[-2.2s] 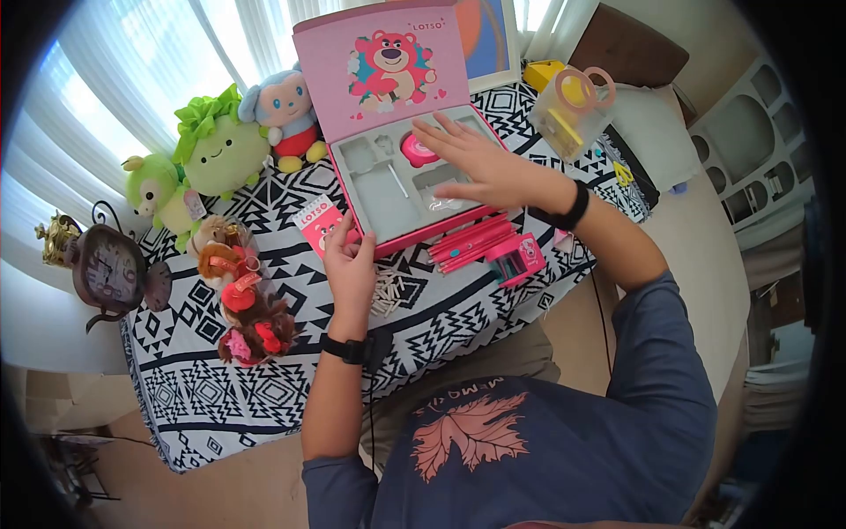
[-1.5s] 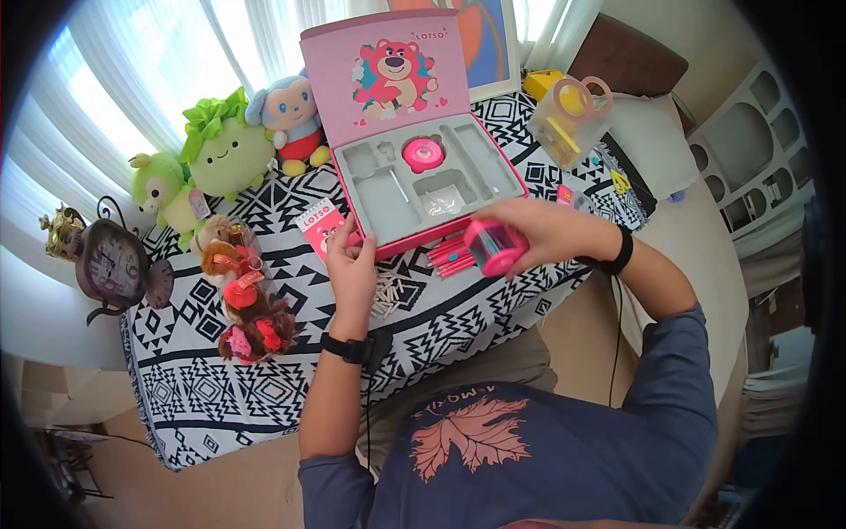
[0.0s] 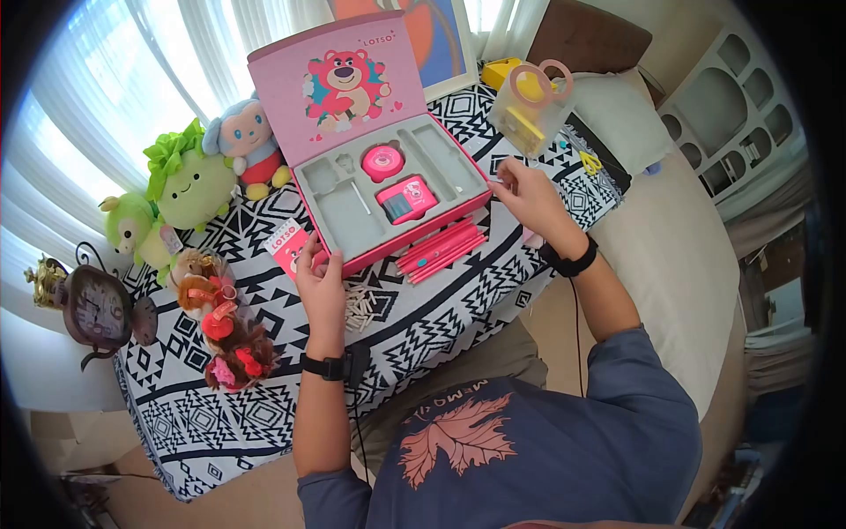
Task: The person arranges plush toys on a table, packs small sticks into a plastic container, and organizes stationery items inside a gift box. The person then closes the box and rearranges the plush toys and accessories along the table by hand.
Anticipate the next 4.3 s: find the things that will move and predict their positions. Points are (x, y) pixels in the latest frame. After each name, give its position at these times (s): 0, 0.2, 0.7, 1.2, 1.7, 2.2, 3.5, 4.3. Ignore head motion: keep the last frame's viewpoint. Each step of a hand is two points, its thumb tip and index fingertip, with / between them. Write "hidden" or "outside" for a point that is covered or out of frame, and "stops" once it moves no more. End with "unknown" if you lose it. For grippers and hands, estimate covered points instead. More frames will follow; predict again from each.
thick pink pen with blue button: (438, 254) (438, 254) (438, 254) (438, 254) (432, 254) (441, 157) (420, 168) (420, 168)
Lotso spiral notepad: (290, 247) (290, 247) (290, 247) (290, 247) (290, 247) (290, 247) (298, 249) (312, 214)
left hand: (336, 251)/(317, 233) (336, 251)/(317, 233) (337, 251)/(317, 234) (337, 251)/(318, 232) (338, 251)/(317, 232) (338, 251)/(317, 232) (272, 252)/(261, 247) (304, 242)/(297, 224)
right hand: (488, 190)/(497, 180) (515, 220)/(538, 212) (546, 199)/(559, 201) (464, 261)/(446, 243) (462, 253)/(455, 239) (441, 173)/(442, 149) (337, 307)/(324, 286) (342, 222)/(341, 213)

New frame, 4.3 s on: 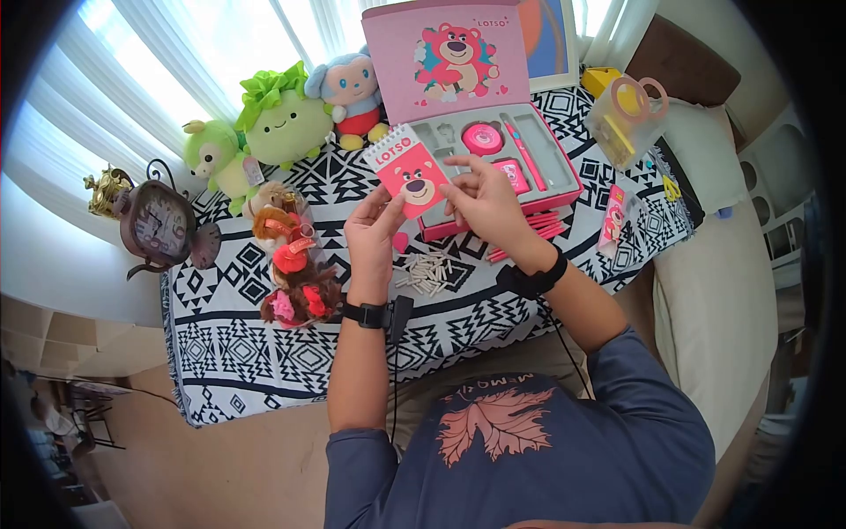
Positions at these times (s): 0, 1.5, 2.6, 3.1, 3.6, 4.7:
Lotso spiral notepad: (410, 172) (440, 185) stops
strawberry-shaped eraser: (400, 242) hidden (450, 113) (451, 132) hidden (447, 133)
left hand: (398, 196)/(393, 178) (431, 216)/(418, 189) (411, 205)/(398, 185) (426, 214)/(413, 190) stops
right hand: (442, 185)/(440, 177) (468, 203)/(459, 185) (443, 129)/(444, 124) (443, 125)/(457, 132) (445, 129)/(452, 129) (483, 129)/(474, 115)

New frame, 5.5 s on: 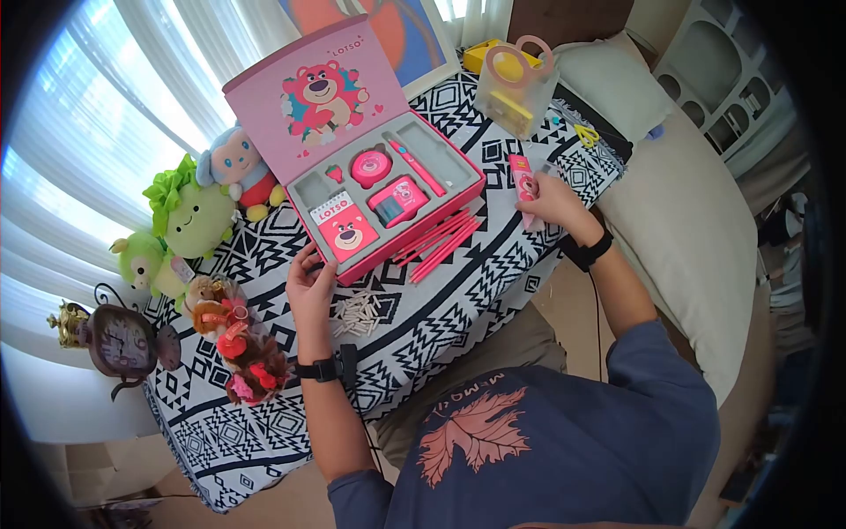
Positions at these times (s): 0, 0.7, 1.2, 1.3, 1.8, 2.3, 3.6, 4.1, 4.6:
slim pink Lotso pencil carton: (525, 185) (402, 251) (296, 278) (293, 276) (265, 271) (260, 269) (263, 291) (269, 318) (263, 303)
pink pencil: hidden hidden (424, 271) (423, 273) (383, 222) (341, 203) hidden hidden hidden
pink pencil: hidden hidden hidden hidden hidden hidden (375, 249) (380, 226) (334, 277)
left hand: (332, 259)/(315, 239) (381, 298)/(381, 254) (293, 264)/(309, 251) (295, 264)/(308, 250) (287, 268)/(290, 256) (286, 262)/(288, 251) (294, 257)/(301, 248) (307, 256)/(304, 246) (284, 261)/(291, 253)
right hand: (517, 204)/(534, 192) (446, 269)/(429, 229) (445, 273)/(437, 263) (443, 269)/(437, 264) (396, 242)/(370, 221) (365, 177)/(354, 148) (377, 237)/(373, 229) (386, 196)/(377, 186) (373, 288)/(364, 282)

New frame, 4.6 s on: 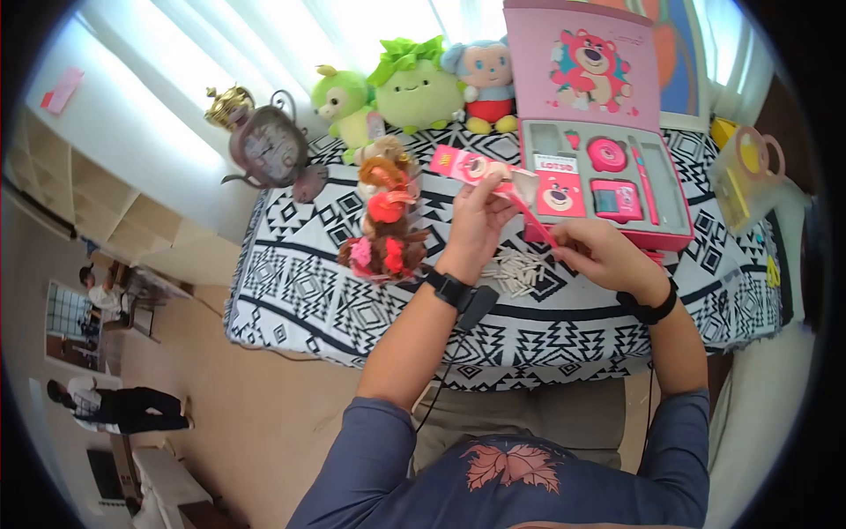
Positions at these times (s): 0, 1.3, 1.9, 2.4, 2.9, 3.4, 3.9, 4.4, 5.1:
pink pencil: hidden hidden hidden (571, 251) (541, 213) (541, 188) hidden hidden hidden
pink pencil: hidden hidden hidden hidden hidden hidden (578, 262) (564, 237) (556, 210)
left hand: (491, 174)/(501, 173) (474, 166)/(483, 160) (484, 172)/(495, 170) (499, 178)/(509, 178) (487, 180)/(494, 177) (489, 174)/(499, 171) (477, 171)/(488, 169) (505, 181)/(508, 178) (499, 178)/(506, 181)
right hand: (558, 255)/(555, 243) (602, 267)/(601, 264) (596, 259)/(598, 253) (573, 240)/(574, 229) (567, 241)/(566, 236) (580, 236)/(573, 203) (589, 267)/(591, 262) (565, 259)/(568, 257) (582, 228)/(572, 206)

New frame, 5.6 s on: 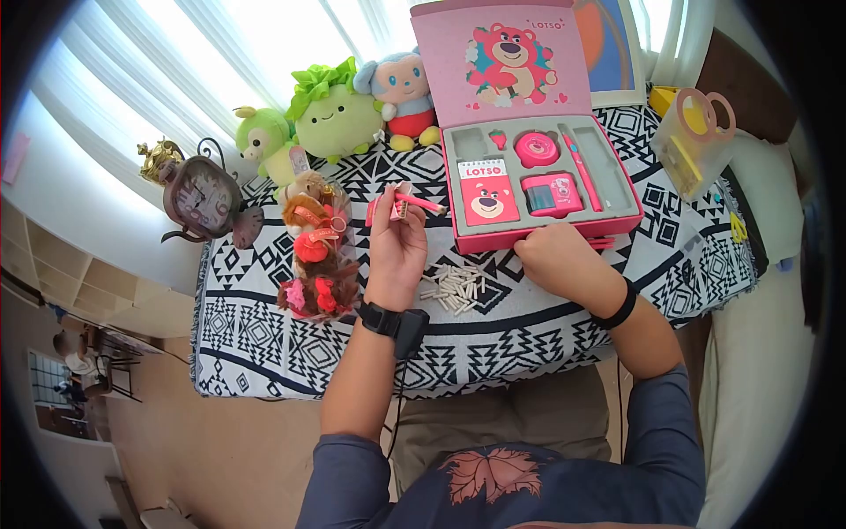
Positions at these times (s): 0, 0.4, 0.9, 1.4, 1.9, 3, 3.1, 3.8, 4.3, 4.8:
slim pink Lotso pencil carton: (390, 208) (383, 210) (389, 207) (409, 209) (420, 209) (405, 210) (405, 211) (389, 212) (397, 210) (412, 210)
pink pencil: (420, 202) (396, 193) hidden hidden hidden hidden hidden hidden hidden hidden
pink pencil: (601, 246) (606, 261) (581, 237) (545, 204) hidden hidden hidden hidden hidden hidden
pink pencil: (601, 239) (601, 239) (601, 239) hidden hidden (519, 248) (502, 248) (491, 232) (492, 225) (476, 227)
left hand: (384, 191)/(397, 187) (370, 190)/(389, 180) (385, 190)/(398, 190) (422, 198)/(432, 198) (412, 192)/(431, 196) (412, 198)/(422, 195) (409, 197)/(420, 196) (407, 201)/(409, 199) (426, 202)/(430, 201) (425, 202)/(436, 198)
right hand: (528, 260)/(535, 260) (532, 260)/(534, 260) (540, 262)/(538, 259) (598, 210)/(600, 189) (527, 225)/(514, 206) (522, 250)/(528, 231) (506, 252)/(507, 234) (515, 243)/(515, 238) (516, 231)/(513, 226) (508, 253)/(502, 225)

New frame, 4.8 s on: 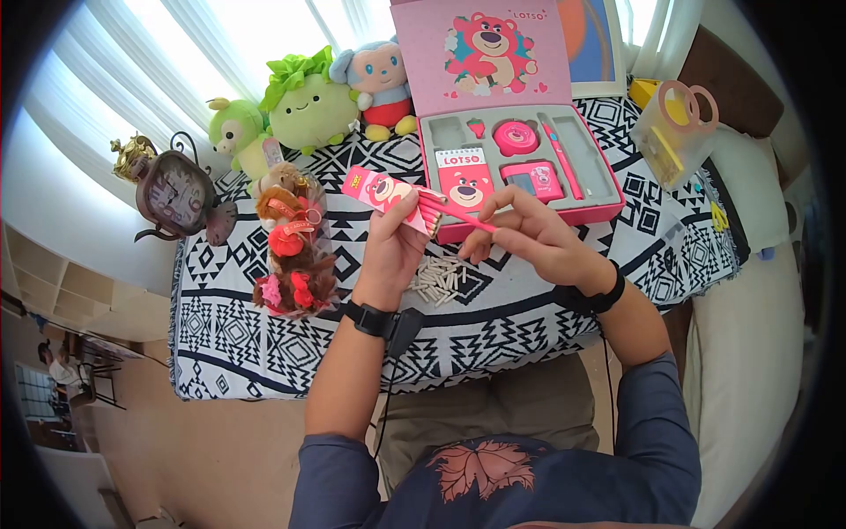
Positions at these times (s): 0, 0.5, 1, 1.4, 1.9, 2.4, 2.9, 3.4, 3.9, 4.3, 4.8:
slim pink Lotso pencil carton: (391, 198) (431, 205) (452, 195) (602, 140) (590, 154) (591, 144) (591, 157) stops
pink pencil: (459, 214) (475, 227) hidden hidden hidden hidden hidden hidden hidden hidden hidden
small clear plastic container: hidden hidden hidden hidden hidden hidden hidden hidden hidden (678, 226) (606, 258)
left hand: (403, 191)/(415, 187) (450, 223)/(457, 204) (408, 191)/(448, 197) (363, 182)/(398, 190) (368, 184)/(391, 195) (371, 186)/(392, 194) (373, 182)/(394, 190) (385, 184)/(398, 195) (398, 188)/(407, 198) (401, 189)/(410, 199) (564, 295)/(545, 247)
right hand: (491, 241)/(484, 213) (482, 254)/(485, 230) (501, 221)/(488, 200) (616, 174)/(611, 155) (604, 187)/(600, 176) (580, 192)/(576, 151) (567, 188)/(579, 149) (471, 298)/(457, 276) (646, 160)/(656, 155) (674, 230)/(680, 219) (647, 247)/(643, 222)

